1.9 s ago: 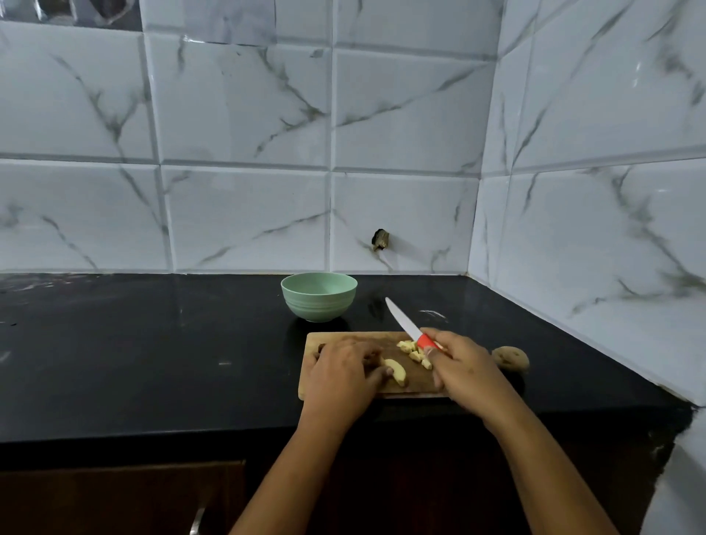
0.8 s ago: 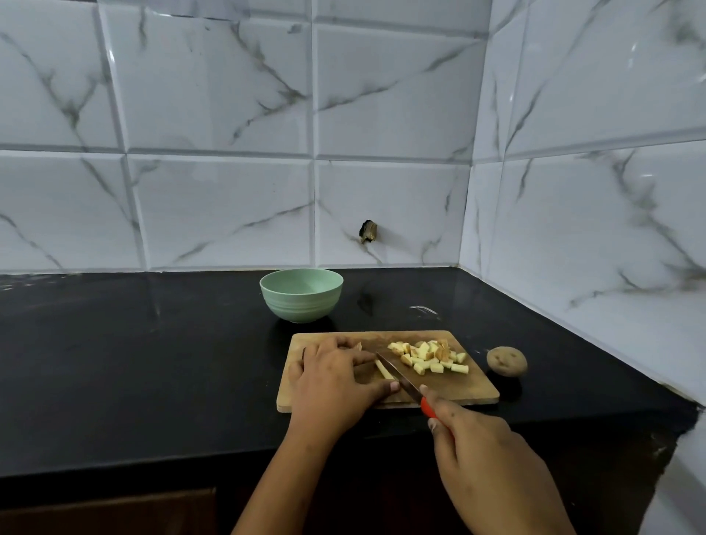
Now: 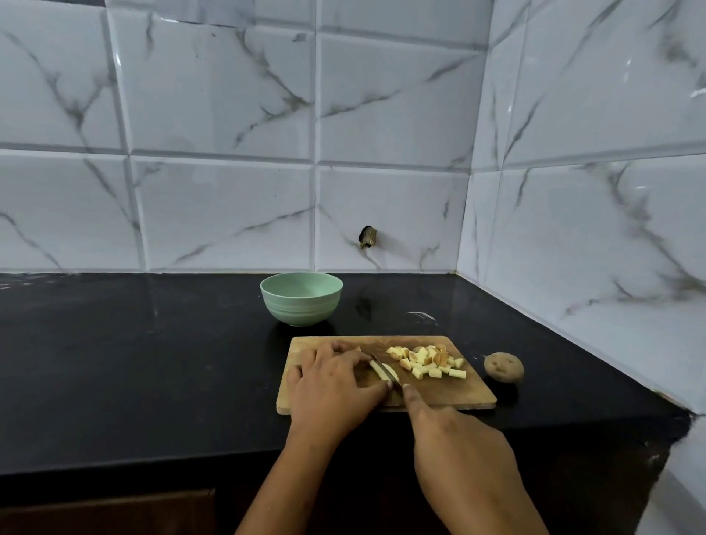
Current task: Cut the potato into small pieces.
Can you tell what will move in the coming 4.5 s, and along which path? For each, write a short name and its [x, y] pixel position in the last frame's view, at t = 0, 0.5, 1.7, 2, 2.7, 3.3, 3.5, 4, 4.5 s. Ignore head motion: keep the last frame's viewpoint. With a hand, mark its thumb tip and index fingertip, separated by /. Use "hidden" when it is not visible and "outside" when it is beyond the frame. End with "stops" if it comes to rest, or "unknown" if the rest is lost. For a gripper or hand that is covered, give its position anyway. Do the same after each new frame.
red-handled knife: [393, 382] [417, 360] [433, 395] [423, 396] [404, 376] [390, 387] [393, 382] [422, 385] [424, 389]
potato slice: [382, 373] [395, 375] [399, 380] [393, 378] [390, 378] [383, 376] [381, 377] [386, 368] hidden
potato strip: hidden [378, 371] hidden hidden [371, 348] stops
left hand: [394, 374]/[371, 347] [396, 375]/[366, 349] [410, 377]/[393, 362] [396, 370]/[385, 368] [388, 369]/[383, 364] [381, 368]/[383, 365] [383, 371]/[377, 370] [380, 351]/[380, 341] [373, 338]/[365, 332]
right hand: [427, 422]/[402, 358] [432, 369]/[425, 336] [443, 407]/[437, 352] [434, 415]/[421, 360] [428, 402]/[407, 348] [421, 416]/[396, 361] [419, 402]/[398, 350] [440, 389]/[423, 366] [438, 387]/[426, 366]

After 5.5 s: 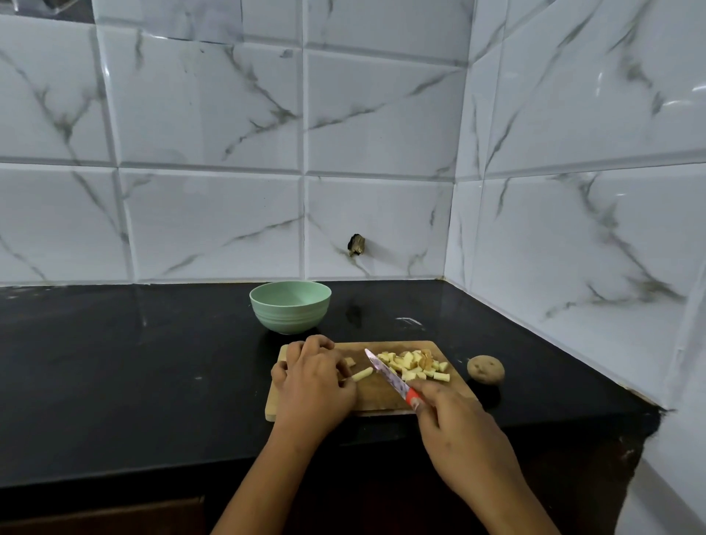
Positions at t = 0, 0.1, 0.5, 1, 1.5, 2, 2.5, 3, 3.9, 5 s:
red-handled knife: [400, 386] [395, 387] [401, 386] [384, 394] [387, 386] [369, 397] [422, 376] [411, 379] [372, 388] [349, 376]
potato wedge with skin: hidden hidden hidden hidden hidden hidden hidden [345, 365] [340, 382] [343, 385]
left hand: [349, 370]/[350, 370] [351, 374]/[352, 375] [348, 373]/[353, 373] [355, 373]/[357, 373] [354, 375]/[352, 372] [349, 374]/[344, 374] [379, 365]/[368, 366] [345, 358]/[352, 349] [333, 375]/[344, 363] [343, 380]/[346, 375]
right hand: [413, 384]/[403, 361] [406, 384]/[397, 357] [414, 382]/[402, 369] [398, 396]/[385, 365] [403, 393]/[392, 348] [397, 410]/[380, 361] [438, 375]/[425, 355] [427, 379]/[411, 357] [385, 397]/[379, 352] [370, 407]/[358, 355]

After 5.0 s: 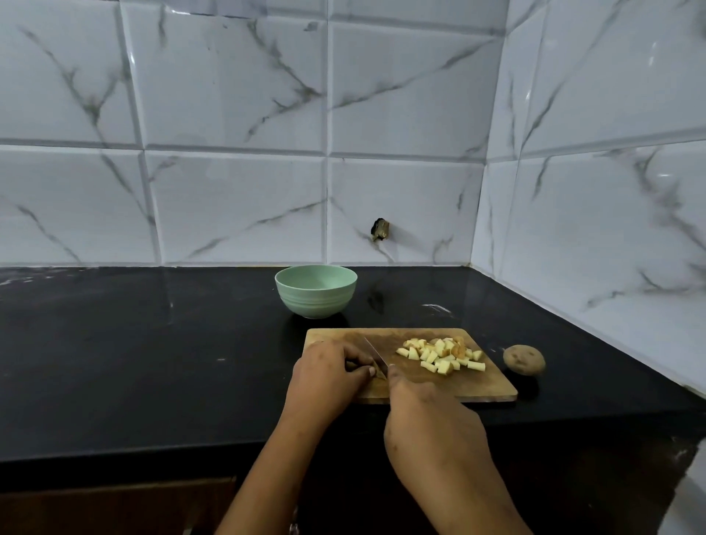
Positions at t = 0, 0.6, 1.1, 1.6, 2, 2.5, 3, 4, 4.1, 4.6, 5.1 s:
red-handled knife: [381, 362] [384, 379] [414, 364] [436, 356] [444, 381] [422, 378] [431, 376] [433, 381] [434, 381] [434, 376] [404, 371]
potato wedge with skin: [373, 371] [368, 369] [404, 368] [408, 368] [410, 371] [405, 373] [404, 371] [395, 368] [399, 365] hidden hidden
left hand: [372, 365]/[375, 361] [363, 357]/[369, 346] [369, 342]/[372, 333] [403, 358]/[406, 351] [409, 371]/[394, 373] [406, 373]/[394, 377] [403, 368]/[394, 372] [399, 358]/[390, 363] [392, 351]/[395, 353] [378, 344]/[373, 347] [386, 348]/[381, 346]
right hand: [403, 394]/[389, 341] [406, 423]/[393, 358] [430, 367]/[416, 346] [453, 366]/[438, 345] [454, 394]/[438, 356] [452, 408]/[431, 355] [451, 393]/[435, 346] [453, 407]/[436, 356] [454, 399]/[439, 356] [450, 385]/[432, 361] [425, 383]/[406, 348]

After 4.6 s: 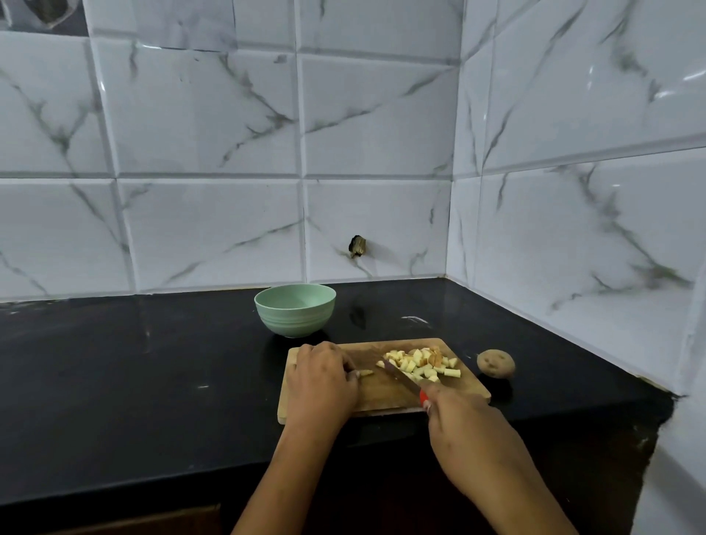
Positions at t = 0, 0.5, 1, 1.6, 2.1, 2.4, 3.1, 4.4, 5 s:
red-handled knife: [411, 385] [383, 383] [378, 382] [365, 378] [416, 364] [417, 350] [386, 368] [404, 370] [433, 377]
left hand: [359, 358]/[353, 362] [366, 362]/[362, 360] [367, 361]/[357, 369] [357, 359]/[357, 364] [380, 351]/[376, 350] [383, 351]/[388, 349] [358, 349]/[359, 335] [352, 352]/[347, 351] [359, 357]/[365, 342]
right hand: [426, 393]/[410, 371] [403, 393]/[385, 360] [403, 400]/[384, 353] [386, 400]/[369, 364] [434, 365]/[419, 359] [431, 355]/[418, 346] [401, 369]/[386, 346] [417, 370]/[401, 349] [451, 376]/[435, 373]

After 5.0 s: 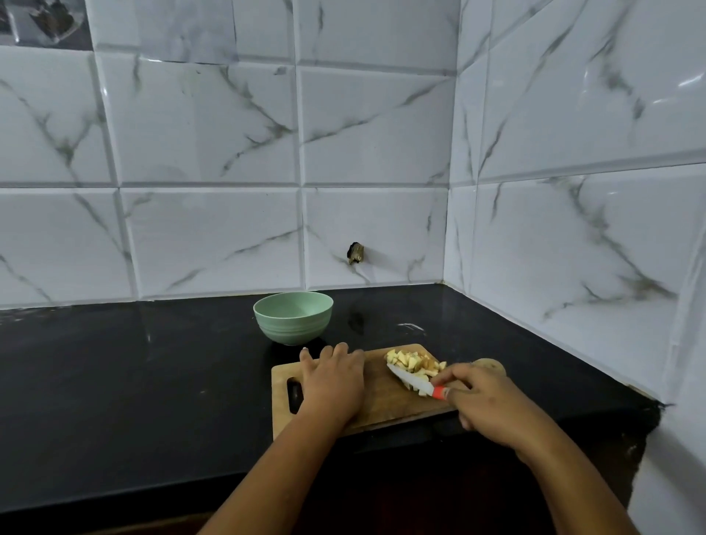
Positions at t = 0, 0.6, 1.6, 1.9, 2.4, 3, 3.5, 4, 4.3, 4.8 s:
red-handled knife: [425, 386] [479, 343] [380, 366] [382, 375] [377, 372] [369, 371] [366, 379] [364, 386] [372, 395] [369, 406]
brown unpeeled potato: [490, 366] [483, 368] [362, 381] [362, 382] [358, 378] [356, 379] [358, 377] [357, 378] [357, 378] [352, 379]
left hand: [353, 366]/[360, 351] [374, 372]/[381, 341] [373, 400]/[364, 365] [361, 399]/[366, 356] [363, 386]/[359, 359] [359, 385]/[355, 363] [359, 385]/[355, 360] [359, 385]/[354, 361] stops
right hand: [442, 385]/[427, 382] [468, 371]/[485, 367] [393, 382]/[383, 370] [394, 392]/[381, 369] [390, 390]/[386, 348] [386, 390]/[374, 350] [383, 405]/[367, 359] [381, 399]/[361, 360] [388, 409]/[366, 376] [385, 427]/[367, 397]

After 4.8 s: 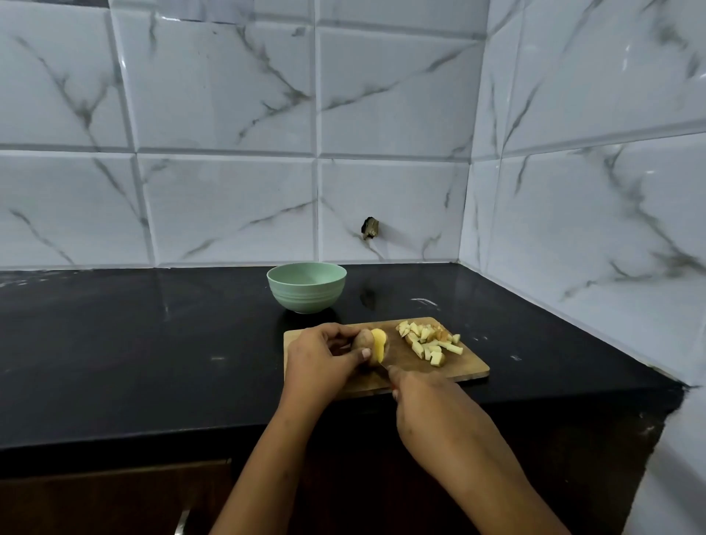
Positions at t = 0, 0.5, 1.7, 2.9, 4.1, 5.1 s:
red-handled knife: [381, 371] [375, 362] [395, 310] [397, 303] [377, 353] [382, 345]
brown unpeeled potato: [364, 344] [351, 347] [367, 343] [370, 348] [363, 360] [360, 359]
potato half: [378, 345] [385, 344] [394, 336] [389, 330] stops
left hand: [369, 351]/[363, 330] [343, 335]/[349, 318] [369, 336]/[376, 316] [378, 339]/[374, 345] [362, 356]/[361, 343] [362, 355]/[358, 342]
right hand: [397, 391]/[379, 362] [395, 379]/[377, 353] [373, 342]/[400, 317] [404, 317]/[392, 332] [394, 374]/[386, 326] [407, 362]/[393, 314]

